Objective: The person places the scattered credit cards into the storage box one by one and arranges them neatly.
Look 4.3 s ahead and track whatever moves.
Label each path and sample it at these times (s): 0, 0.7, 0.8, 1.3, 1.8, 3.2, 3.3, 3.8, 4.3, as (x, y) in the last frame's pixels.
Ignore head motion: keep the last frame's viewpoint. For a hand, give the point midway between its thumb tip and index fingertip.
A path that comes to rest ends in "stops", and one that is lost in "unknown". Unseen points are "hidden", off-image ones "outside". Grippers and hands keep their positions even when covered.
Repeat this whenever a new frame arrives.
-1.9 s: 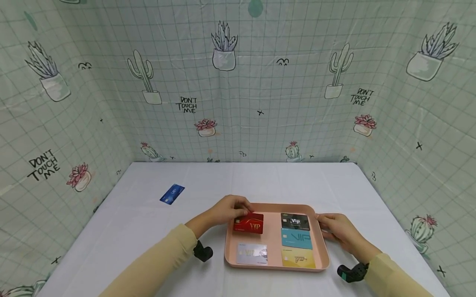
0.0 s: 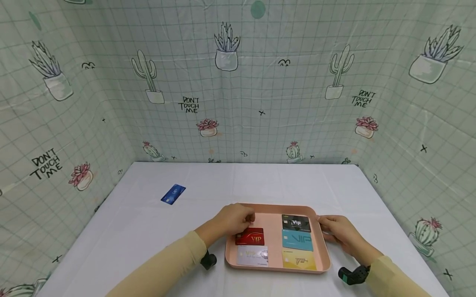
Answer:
left hand: (254, 222) (252, 216) (251, 213) (242, 200) (230, 190) (182, 189) stops

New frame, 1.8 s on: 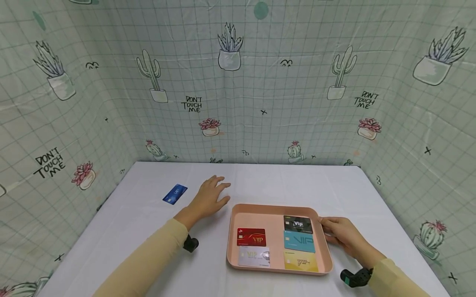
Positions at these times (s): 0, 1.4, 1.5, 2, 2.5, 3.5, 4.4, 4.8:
dark blue VIP card: (176, 194) (179, 191) (179, 191) (181, 190) (182, 190) (210, 187) (236, 189) (246, 195)
left hand: (232, 190) (183, 188) (182, 189) (182, 190) (184, 191) (213, 187) (239, 190) (248, 197)

